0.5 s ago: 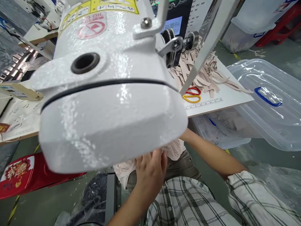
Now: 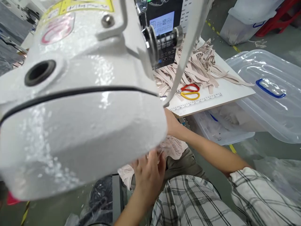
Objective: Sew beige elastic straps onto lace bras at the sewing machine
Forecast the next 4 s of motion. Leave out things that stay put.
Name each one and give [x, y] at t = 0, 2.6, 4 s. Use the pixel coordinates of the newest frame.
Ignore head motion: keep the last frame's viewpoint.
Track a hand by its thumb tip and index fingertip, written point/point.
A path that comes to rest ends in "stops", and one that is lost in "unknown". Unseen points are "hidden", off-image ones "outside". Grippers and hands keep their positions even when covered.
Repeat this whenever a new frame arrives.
beige lace bra: [168, 149] [161, 163] [152, 167]
beige elastic strap: hidden [193, 140] [170, 178]
left hand: [160, 152]/[156, 139] [131, 158]/[132, 154] [164, 187]/[163, 177]

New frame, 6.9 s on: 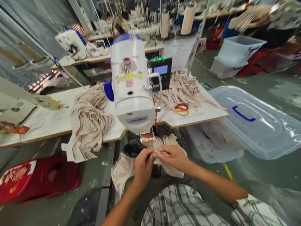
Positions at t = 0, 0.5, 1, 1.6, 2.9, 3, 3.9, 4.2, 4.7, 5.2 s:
beige lace bra: [162, 157] [156, 160] [156, 161] [155, 153] [158, 147] [158, 148] [159, 146] [157, 146] [159, 152] [145, 163]
beige elastic strap: [156, 153] [155, 152] [157, 153] [151, 138] hidden hidden hidden hidden [152, 141] [119, 156]
left hand: [153, 154]/[155, 157] [151, 155]/[153, 156] [152, 154]/[155, 156] [141, 147]/[146, 144] [144, 144]/[147, 140] [144, 145]/[147, 140] [144, 145]/[148, 140] [141, 146]/[144, 142] [149, 152]/[152, 156] [115, 163]/[119, 166]
right hand: [158, 156]/[156, 159] [156, 152]/[158, 158] [157, 156]/[157, 161] [151, 138]/[156, 140] [152, 134]/[146, 131] [151, 134]/[145, 131] [153, 133]/[147, 129] [152, 134]/[147, 129] [155, 153]/[157, 158] [118, 154]/[121, 158]

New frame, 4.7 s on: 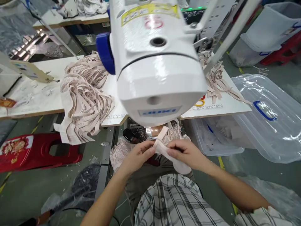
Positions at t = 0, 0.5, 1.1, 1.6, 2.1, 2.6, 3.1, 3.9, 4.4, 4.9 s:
beige lace bra: [170, 148] [150, 158] [145, 157] [150, 157] [161, 155] [151, 157] [149, 157] [146, 156] [155, 153] [153, 156]
beige elastic strap: [162, 134] [119, 146] [135, 140] [142, 140] [147, 143] [144, 141] [144, 143] [141, 143] [135, 138] hidden
red and yellow scissors: [200, 101] [200, 101] [200, 101] [200, 101] [184, 133] [166, 167] [159, 164] [155, 161] [180, 138] [195, 101]
left hand: [158, 148]/[160, 150] [114, 154]/[119, 157] [138, 148]/[142, 147] [144, 147]/[145, 152] [149, 149]/[149, 155] [144, 147]/[147, 150] [142, 148]/[143, 154] [142, 147]/[142, 154] [137, 145]/[139, 143] [146, 146]/[146, 151]
right hand: [166, 150]/[166, 154] [118, 145]/[121, 147] [143, 150]/[141, 146] [146, 149]/[142, 151] unknown

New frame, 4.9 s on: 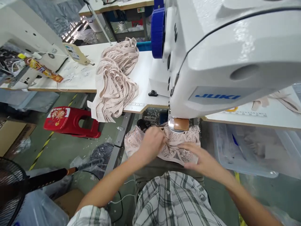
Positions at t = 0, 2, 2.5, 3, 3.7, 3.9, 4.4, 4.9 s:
beige lace bra: [170, 148] [189, 134] [191, 133] [194, 133] [192, 135] [188, 140] [180, 141] [181, 145]
beige elastic strap: hidden hidden hidden hidden [202, 104] [198, 125] [195, 164] [189, 164]
left hand: [166, 137]/[163, 141] [178, 126]/[176, 124] [176, 126]/[174, 125] [184, 128]/[181, 128] [177, 130]/[178, 128] [173, 135]/[175, 132] [179, 149]/[180, 152] [196, 186]/[183, 194]
right hand: [186, 157]/[180, 144] [186, 106]/[184, 107] [185, 107]/[183, 107] [190, 107]/[190, 109] [194, 111]/[191, 114] [197, 126]/[190, 127] [186, 172]/[183, 170] [201, 149]/[191, 146]

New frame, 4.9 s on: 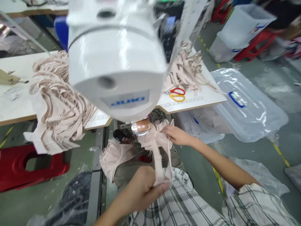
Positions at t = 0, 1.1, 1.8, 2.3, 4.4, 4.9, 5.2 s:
beige lace bra: [150, 144] [168, 161] [151, 160] [147, 159] [146, 149] stops
beige elastic strap: hidden hidden [162, 130] [152, 139] hidden hidden hidden
left hand: [164, 179]/[158, 193] [169, 155]/[160, 160] [150, 151]/[142, 160] [145, 150]/[141, 154] [138, 130]/[143, 125] stops
right hand: [170, 140]/[162, 140] [179, 79]/[177, 76] [156, 148]/[155, 150] [148, 148]/[146, 152] unknown

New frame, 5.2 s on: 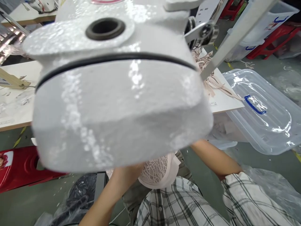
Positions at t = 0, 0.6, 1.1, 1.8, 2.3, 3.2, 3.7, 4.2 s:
beige lace bra: [155, 171] [161, 157] [161, 155] [162, 151] [163, 150] [153, 151] [154, 150] [156, 149]
left hand: [146, 145]/[151, 138] [142, 148]/[147, 143] [144, 150]/[143, 140] [160, 152]/[154, 138] [156, 149]/[154, 136] [137, 144]/[138, 136] [145, 147]/[143, 146] [142, 151]/[142, 146]

